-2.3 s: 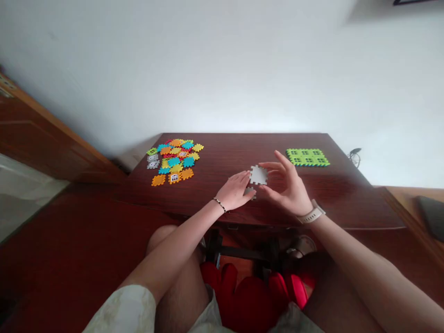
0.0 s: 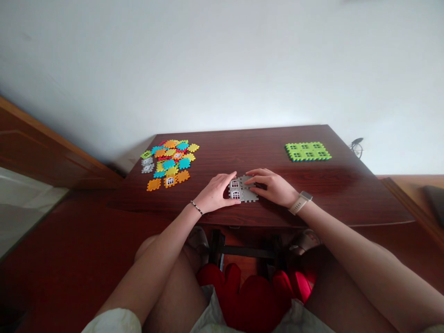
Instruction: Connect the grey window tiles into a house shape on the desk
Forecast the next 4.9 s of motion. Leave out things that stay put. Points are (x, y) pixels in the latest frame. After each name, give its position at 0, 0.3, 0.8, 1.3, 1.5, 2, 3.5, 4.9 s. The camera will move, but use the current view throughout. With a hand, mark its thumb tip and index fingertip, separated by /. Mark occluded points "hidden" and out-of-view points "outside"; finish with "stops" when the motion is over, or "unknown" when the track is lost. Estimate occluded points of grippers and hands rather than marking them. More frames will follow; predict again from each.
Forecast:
left hand: (240, 202)/(240, 172) (239, 202)/(240, 173) (240, 202)/(243, 183) (240, 202)/(243, 188) (239, 202)/(243, 189) (240, 203)/(242, 184) (239, 203)/(243, 185) (231, 202)/(234, 179)
right hand: (251, 188)/(245, 186) (251, 187)/(244, 186) (251, 188)/(243, 187) (252, 188)/(241, 187) (252, 188)/(242, 187) (250, 195)/(240, 185) (259, 203)/(247, 188) (254, 199)/(245, 181)

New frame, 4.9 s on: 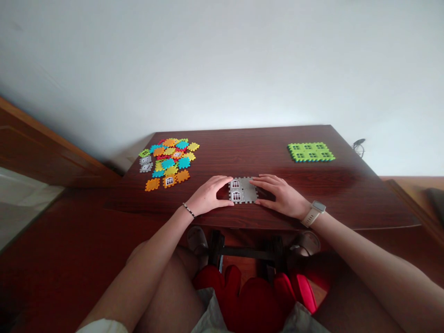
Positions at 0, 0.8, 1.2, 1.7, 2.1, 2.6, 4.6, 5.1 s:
grey interlocked tile panel: (241, 192) (241, 191) (241, 191) (240, 190) (240, 191) (250, 185) stops
left hand: (233, 203)/(236, 180) (234, 201)/(237, 183) (235, 200)/(236, 181) (234, 200)/(236, 181) (245, 193)/(239, 174) (257, 186)/(248, 170) (260, 189)/(251, 172) (266, 188)/(253, 171)
right hand: (256, 200)/(248, 181) (256, 200)/(247, 185) (256, 200)/(248, 185) (255, 200)/(248, 185) (255, 200)/(248, 182) (255, 199)/(254, 171) (146, 171)/(142, 156) (148, 172)/(146, 159)

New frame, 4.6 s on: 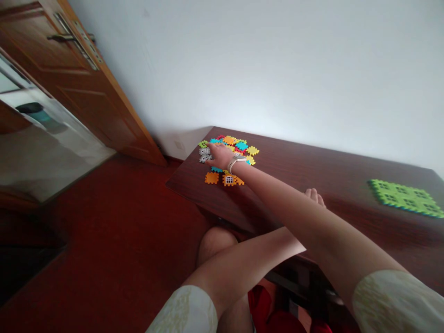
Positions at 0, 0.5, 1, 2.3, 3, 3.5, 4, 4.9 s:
grey interlocked tile panel: (327, 215) (327, 215) (327, 215) hidden (325, 222) (321, 222) stops
grey window tile: (205, 158) (205, 159) (198, 165) (331, 206) (359, 223) (351, 235) (346, 234) (343, 233)
right hand: (207, 162)/(206, 147) (205, 163)/(206, 150) (200, 170)/(197, 158) (337, 220)/(348, 187) (366, 235)/(369, 209) (364, 249)/(349, 235) (360, 247)/(347, 241) (360, 247)/(346, 241)

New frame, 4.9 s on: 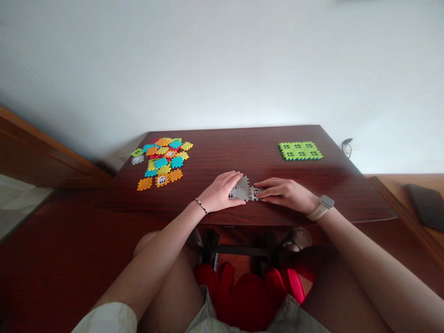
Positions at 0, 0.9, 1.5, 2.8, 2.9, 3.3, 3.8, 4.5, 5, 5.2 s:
left hand: (244, 204)/(245, 176) (247, 205)/(253, 199) (246, 204)/(253, 200) (247, 202)/(254, 200) stops

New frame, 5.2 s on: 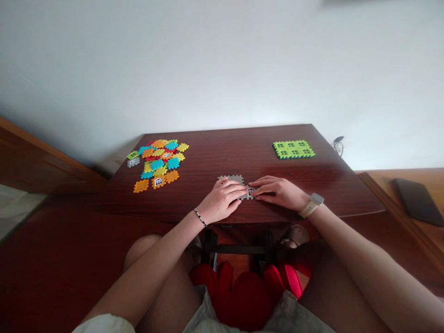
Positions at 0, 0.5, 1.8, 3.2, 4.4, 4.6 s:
plain grey tile: (237, 179) (236, 180) (234, 170) (242, 167) (250, 170) (251, 170)
grey interlocked tile panel: (229, 184) (229, 184) (228, 181) (237, 178) (244, 180) (245, 180)
grey window tile: (250, 192) (250, 193) (246, 183) (254, 179) (264, 181) (265, 181)
left hand: (241, 200)/(249, 195) (240, 199)/(247, 199) (230, 192)/(230, 161) (241, 190)/(240, 158) (243, 188)/(248, 171) (244, 188)/(250, 168)
right hand: (257, 198)/(250, 196) (256, 198)/(250, 197) (263, 181)/(259, 162) (257, 187)/(255, 162) (268, 188)/(263, 167) (269, 188)/(265, 167)

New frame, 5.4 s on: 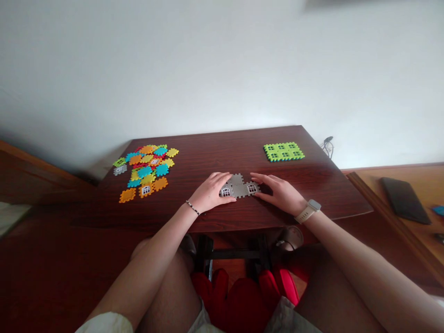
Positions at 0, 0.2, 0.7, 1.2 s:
grey interlocked tile panel: (232, 189) (228, 189) (219, 197) (215, 199)
grey window tile: (253, 189) (248, 189) (228, 196) (223, 197)
left hand: (235, 199)/(235, 176) (232, 199)/(232, 178) (226, 190)/(224, 177) (222, 192)/(221, 177)
right hand: (256, 193)/(249, 174) (252, 194)/(245, 177) (231, 200)/(223, 184) (224, 202)/(215, 184)

